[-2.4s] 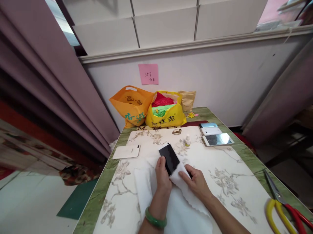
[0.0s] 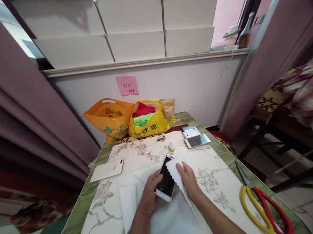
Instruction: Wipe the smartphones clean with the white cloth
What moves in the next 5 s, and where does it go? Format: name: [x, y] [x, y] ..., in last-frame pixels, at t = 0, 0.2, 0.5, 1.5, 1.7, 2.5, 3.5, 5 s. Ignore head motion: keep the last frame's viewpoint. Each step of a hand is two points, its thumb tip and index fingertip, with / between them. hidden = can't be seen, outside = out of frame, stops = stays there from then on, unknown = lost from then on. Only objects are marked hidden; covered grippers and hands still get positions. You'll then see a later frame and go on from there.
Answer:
white smartphone with black screen: [167, 179] [166, 176] [166, 186] [165, 185] [156, 176] [162, 180] [153, 173] [157, 178]
white cloth with scalloped edge: [175, 205] [173, 204] [173, 213] [173, 214] [167, 211] [169, 214] [168, 211] [171, 210]
left hand: [163, 174]/[167, 169] [166, 176]/[168, 167] [162, 170]/[167, 172] [159, 169]/[163, 174] [147, 168]/[154, 170] [162, 172]/[164, 168] [151, 169]/[150, 166] [144, 169]/[158, 165]
right hand: [178, 164]/[174, 166] [174, 168]/[173, 167] [174, 169]/[173, 170] [172, 171]/[171, 173] [166, 182]/[170, 187] [169, 183]/[167, 180] [167, 181]/[166, 181] [189, 165]/[178, 163]

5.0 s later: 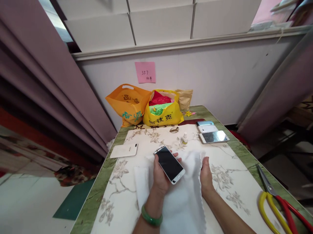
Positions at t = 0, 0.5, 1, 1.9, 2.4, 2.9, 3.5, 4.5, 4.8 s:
white smartphone with black screen: [170, 164] [168, 165] [171, 166] [172, 173] [171, 164] [171, 162] [172, 167] [172, 163] [179, 166]
left hand: [158, 154]/[171, 152] [158, 155]/[172, 158] [165, 155]/[176, 157] [173, 158]/[178, 159] [169, 156]/[175, 155] [170, 156]/[176, 157] [171, 157]/[176, 156] [170, 155]/[175, 154] [177, 159]/[179, 156]
right hand: [203, 158]/[190, 154] [208, 157]/[201, 162] [190, 167]/[187, 159] [177, 176]/[174, 159] [184, 174]/[178, 164] [178, 181]/[169, 173] [180, 169]/[177, 156] [202, 161]/[200, 159] [196, 163]/[196, 159]

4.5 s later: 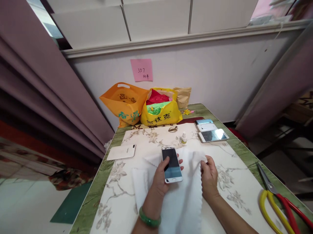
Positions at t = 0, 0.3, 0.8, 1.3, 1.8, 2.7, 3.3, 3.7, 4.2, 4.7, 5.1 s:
white smartphone with black screen: [172, 164] [178, 167] [184, 175] [170, 167] [176, 172] [179, 155] [172, 154] [172, 171] [174, 168] [171, 168] [182, 172]
white cloth with scalloped edge: [180, 194] [180, 197] [183, 203] [179, 199] [181, 201] [183, 199] [179, 193] [181, 200] [180, 199] [178, 201] [183, 202]
left hand: [169, 156]/[174, 155] [176, 160]/[179, 157] [185, 168]/[186, 163] [161, 156]/[167, 159] [173, 158]/[175, 163] [176, 161]/[171, 154] [168, 159]/[163, 152] [164, 157]/[167, 157] [166, 158]/[170, 163] [162, 157]/[167, 160] [181, 163]/[182, 165]
right hand: [202, 161]/[200, 159] [196, 164]/[196, 160] [190, 160]/[192, 165] [179, 171]/[186, 177] [183, 167]/[183, 173] [189, 159]/[191, 165] [193, 159]/[192, 163] [194, 159]/[191, 165] [179, 170]/[184, 177] [178, 173]/[183, 179] [190, 159]/[189, 164]

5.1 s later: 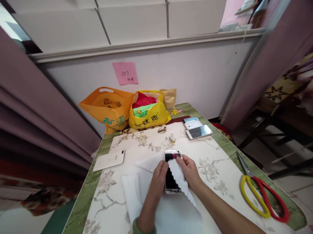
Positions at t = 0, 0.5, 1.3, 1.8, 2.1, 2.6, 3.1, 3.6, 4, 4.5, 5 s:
white smartphone with black screen: [172, 172] [170, 171] [162, 156] [162, 162] [162, 166] [172, 174] [162, 165] [175, 167] [164, 160] [164, 157] [155, 161]
left hand: [169, 163]/[171, 165] [170, 175]/[173, 170] [162, 160]/[158, 154] [161, 163]/[160, 156] [158, 161]/[160, 158] [170, 165]/[169, 173] [157, 161]/[159, 166] [179, 176]/[177, 170] [152, 159]/[153, 160] [164, 161]/[165, 162] [154, 161]/[152, 159]
right hand: [178, 158]/[178, 163] [186, 153]/[184, 159] [175, 162]/[176, 168] [179, 157]/[180, 163] [186, 153]/[183, 159] [176, 161]/[175, 158] [165, 179]/[167, 171] [180, 155]/[179, 154] [172, 165]/[171, 160] [172, 166]/[171, 163] [181, 156]/[182, 158]

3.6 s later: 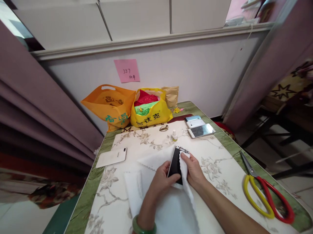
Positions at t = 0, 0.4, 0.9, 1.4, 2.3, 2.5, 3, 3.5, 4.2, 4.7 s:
white smartphone with black screen: [177, 166] [165, 158] [165, 156] [156, 159] [163, 162] [173, 174] [169, 165] [175, 167] [169, 155] [159, 160]
left hand: [180, 175]/[179, 169] [153, 157]/[154, 158] [165, 160]/[166, 160] [155, 159]/[154, 157] [160, 158]/[163, 158] [170, 163]/[172, 169] [169, 162]/[168, 165] [175, 179]/[174, 171] [166, 160]/[163, 156] [153, 159]/[151, 156]
right hand: [181, 154]/[181, 153] [174, 163]/[172, 159] [173, 164]/[172, 161] [183, 155]/[183, 156] [170, 168]/[171, 159] [175, 160]/[176, 154] [173, 163]/[174, 155] [181, 155]/[182, 150] [176, 161]/[177, 152] [183, 155]/[183, 146]

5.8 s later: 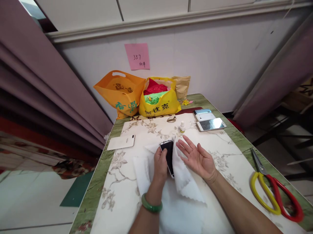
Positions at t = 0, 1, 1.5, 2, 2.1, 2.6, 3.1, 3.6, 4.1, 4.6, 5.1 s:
white smartphone with black screen: [169, 157] [168, 156] [172, 158] [172, 154] [175, 155] [177, 167] [168, 153] [161, 153] [177, 154] [176, 167] [171, 147]
white cloth with scalloped edge: [177, 185] [178, 186] [181, 186] [177, 186] [178, 187] [178, 191] [179, 187] [176, 188] [176, 184] [176, 190] [179, 186]
left hand: [168, 149]/[169, 146] [161, 146]/[163, 145] [169, 149]/[170, 147] [169, 149]/[173, 152] [172, 149]/[176, 153] [175, 157]/[179, 159] [161, 148]/[164, 153] [150, 148]/[154, 153] [163, 156]/[177, 162] [177, 157]/[176, 165] [166, 148]/[167, 155]
right hand: [199, 143]/[184, 139] [184, 161]/[189, 163] [198, 147]/[191, 148] [178, 159]/[183, 161] [180, 157]/[184, 159] [181, 151]/[179, 149] [173, 161]/[172, 162] [173, 161]/[174, 165] [191, 144]/[187, 146] [187, 147]/[186, 148] [174, 158]/[174, 158]

